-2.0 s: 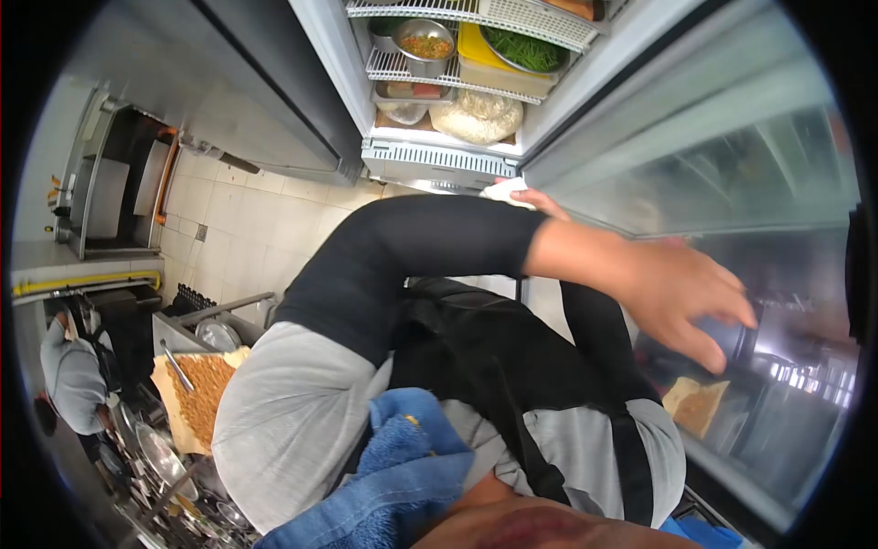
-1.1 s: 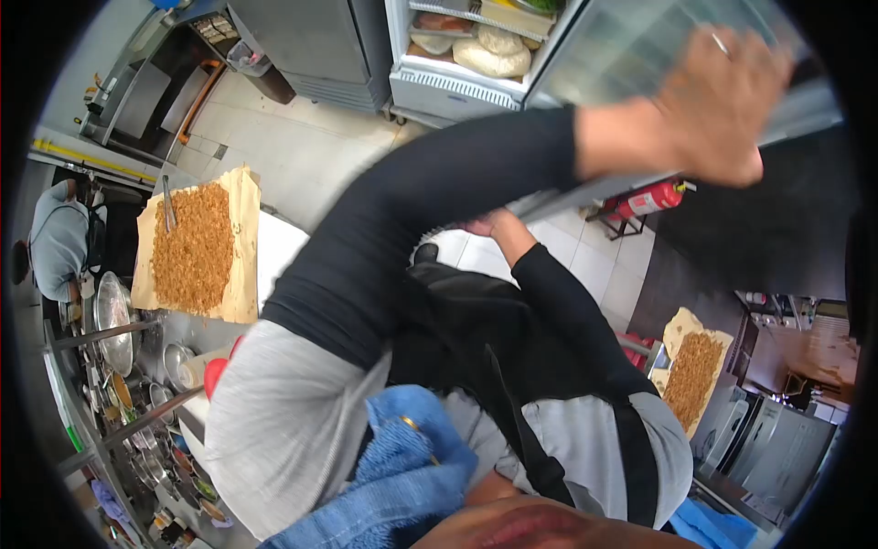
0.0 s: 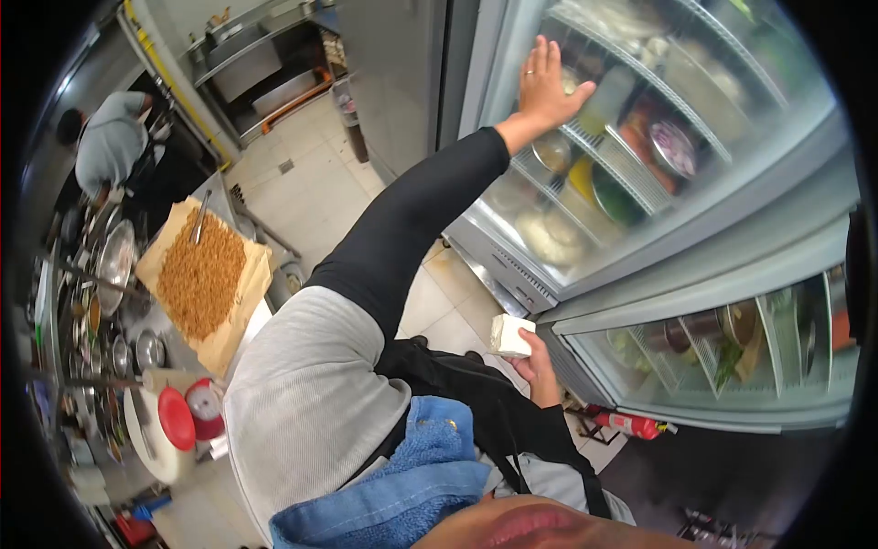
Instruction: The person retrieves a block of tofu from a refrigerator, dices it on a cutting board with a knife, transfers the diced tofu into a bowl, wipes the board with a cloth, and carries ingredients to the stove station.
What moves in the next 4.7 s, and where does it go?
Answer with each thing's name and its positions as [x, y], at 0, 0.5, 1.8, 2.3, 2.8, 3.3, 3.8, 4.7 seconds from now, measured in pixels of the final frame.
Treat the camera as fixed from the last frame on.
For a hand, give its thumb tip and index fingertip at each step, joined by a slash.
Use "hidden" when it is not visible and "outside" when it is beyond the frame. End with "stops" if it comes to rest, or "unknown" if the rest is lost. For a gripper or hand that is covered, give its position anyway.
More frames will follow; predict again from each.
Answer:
white tofu block: [512, 336] [488, 305] outside outside outside [145, 546] hidden hidden
left hand: [587, 87]/[549, 43] [496, 201]/[456, 149] outside outside outside [143, 547]/[146, 545] unknown
right hand: [522, 330]/[509, 323] [490, 299]/[477, 287] outside/[192, 543] [153, 515]/[151, 508] unknown

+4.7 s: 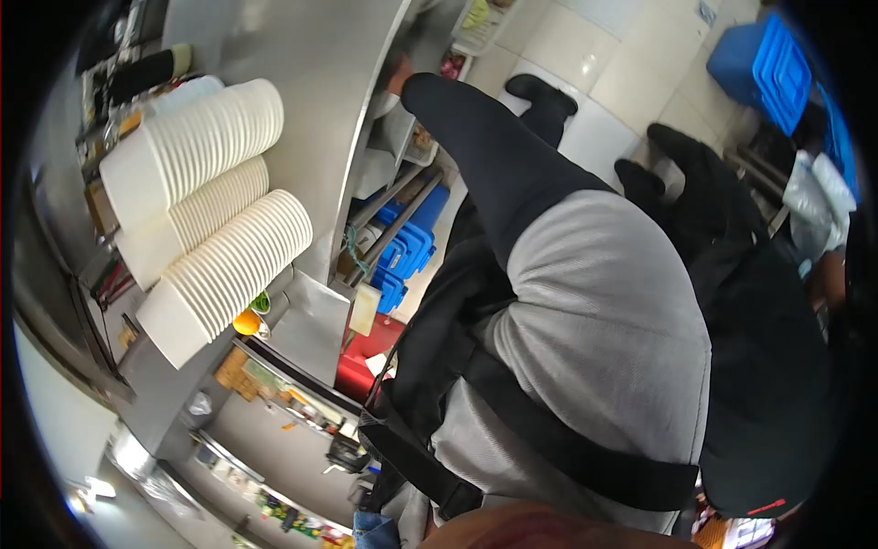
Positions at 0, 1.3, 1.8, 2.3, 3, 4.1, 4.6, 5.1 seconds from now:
white tofu block: hidden hidden [453, 365] [429, 386] [403, 425] [325, 410] [321, 418] [322, 419]
right hand: [364, 76]/[375, 58] outside outside [362, 174]/[354, 152] [304, 401]/[298, 397] [304, 402]/[302, 402] [305, 418]/[304, 417] [313, 411]/[313, 410]

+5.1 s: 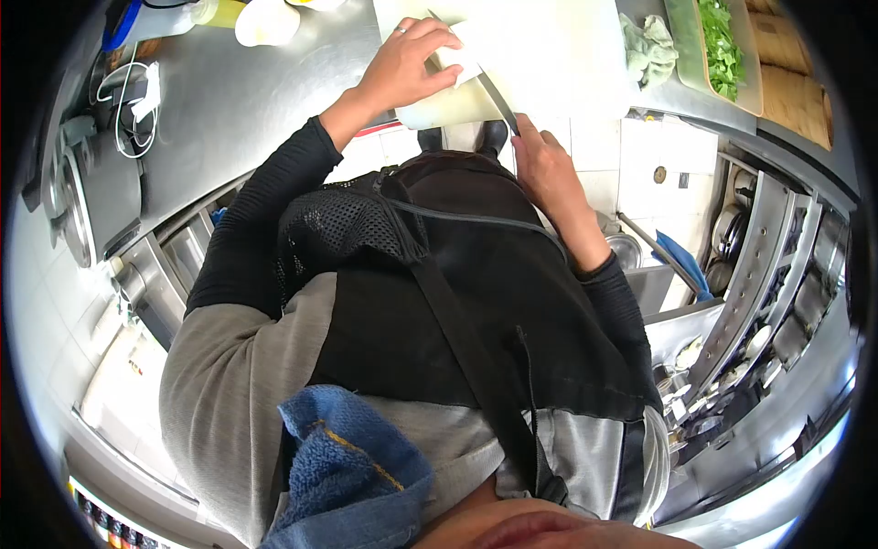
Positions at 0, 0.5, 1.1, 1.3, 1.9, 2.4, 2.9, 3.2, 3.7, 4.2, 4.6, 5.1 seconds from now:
white tofu block: [458, 56] [443, 58] [425, 81] [418, 87] [414, 91] [408, 96] [433, 86] [467, 48] [494, 69] [562, 28] [564, 43] [575, 46]
knife with orange handle: [495, 97] [509, 114] [497, 97] [496, 102] [466, 107] [458, 114] [473, 116] [589, 138] [631, 125] [635, 104] [606, 95] [606, 98]
left hand: [457, 69]/[454, 48] [445, 72]/[445, 56] [420, 93]/[422, 72] [406, 101]/[411, 79] [414, 98]/[416, 73] [415, 100]/[406, 78] [431, 101]/[443, 65] [461, 67]/[456, 20] [503, 89]/[505, 63] [570, 42]/[570, 17] [566, 53]/[570, 37] [568, 51]/[575, 40]
right hand: [520, 143]/[522, 118] [547, 173]/[548, 140] [524, 133]/[524, 112] [526, 152]/[526, 124] [500, 143]/[498, 125] [489, 149]/[497, 149] [510, 161]/[510, 135] [614, 197]/[614, 188] [635, 166]/[629, 174] [639, 152]/[643, 148] [618, 139]/[617, 132] [615, 133]/[616, 131]

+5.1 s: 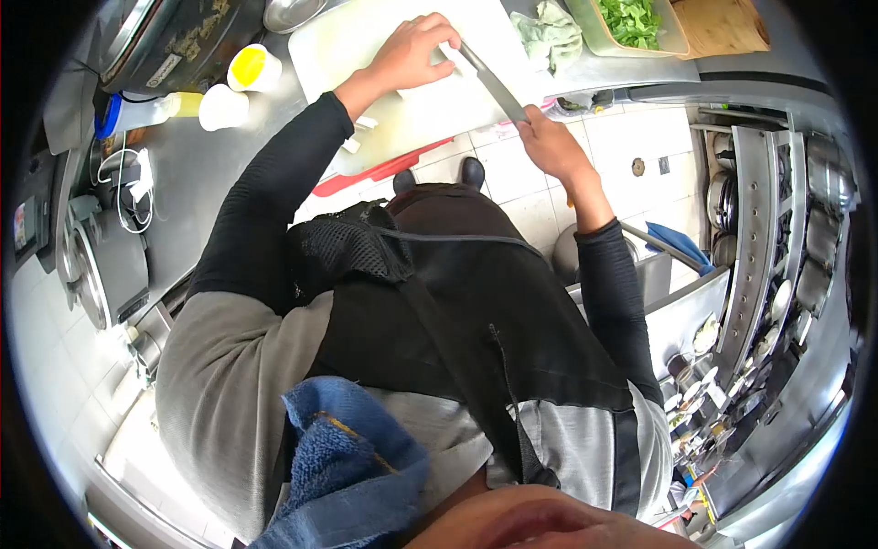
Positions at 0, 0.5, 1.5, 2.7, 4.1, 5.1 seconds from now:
white tofu block: [454, 58] [467, 57] [386, 88] [383, 89] [471, 54] [463, 56]
knife with orange handle: [502, 93] [501, 93] [467, 103] [431, 123] [530, 94] [504, 90]
left hand: [450, 65]/[452, 52] [468, 64]/[495, 39] [380, 98]/[393, 74] [382, 106]/[382, 70] [472, 73]/[465, 33] [468, 67]/[464, 42]
right hand: [521, 123]/[527, 122] [520, 128]/[526, 121] [494, 146]/[501, 140] [449, 142]/[456, 152] [533, 135]/[539, 131] [519, 131]/[521, 129]

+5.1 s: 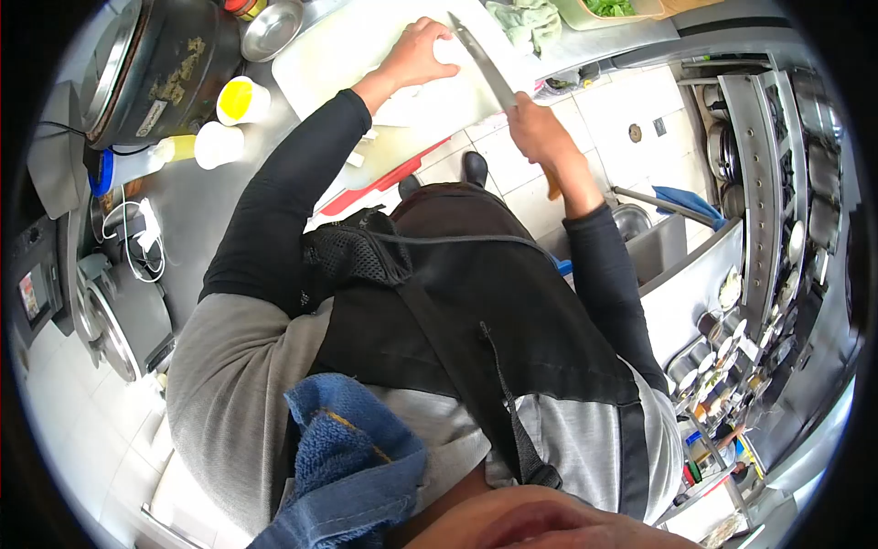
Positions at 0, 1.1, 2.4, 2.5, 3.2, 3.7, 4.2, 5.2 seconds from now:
white tofu block: [447, 54] [427, 62] [342, 141] [346, 136] [353, 156] [350, 154] [343, 159] [327, 174]
knife with orange handle: [495, 80] [467, 90] [416, 117] [426, 100] [398, 138] [389, 162] [384, 158] [369, 165]
left hand: [454, 64]/[446, 39] [434, 73]/[424, 48] [349, 160]/[343, 120] [356, 157]/[338, 119] [365, 172]/[341, 147] [361, 159]/[346, 139] [354, 163]/[339, 145] [339, 177]/[324, 163]
right hand: [517, 118]/[518, 116] [487, 116]/[492, 120] [454, 133]/[462, 131] [460, 118]/[469, 115] [432, 163]/[438, 156] [428, 196]/[435, 188] [419, 182]/[426, 172] [397, 182]/[409, 178]

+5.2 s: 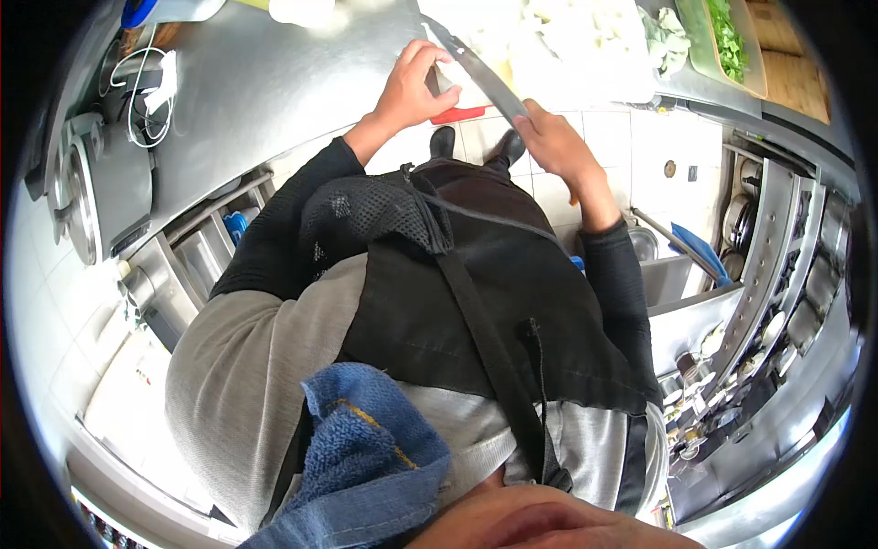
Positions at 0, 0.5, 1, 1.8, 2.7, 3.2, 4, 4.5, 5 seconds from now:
white tofu block: [446, 75] [473, 50] [542, 37] [542, 37] [507, 40] [504, 39] [540, 22] [544, 30] [543, 30]
knife with orange handle: [494, 88] [545, 71] [631, 102] [642, 103] [547, 82] [551, 83] [637, 61] [614, 53] [623, 55]
left hand: [455, 84]/[446, 63] [471, 56]/[467, 38] [544, 77]/[555, 29] [510, 15]/[502, 3] [495, 69]/[491, 54] [483, 72]/[479, 62] [544, 6]/[555, 3] [546, 10]/[555, 6] [552, 10]/[554, 4]
right hand: [522, 118]/[529, 120] [571, 115]/[575, 107] [667, 156]/[668, 132] [671, 149]/[661, 144] [587, 113]/[582, 102] [595, 114]/[587, 106] [664, 104]/[665, 99] [638, 84]/[639, 83] [646, 79]/[645, 83]

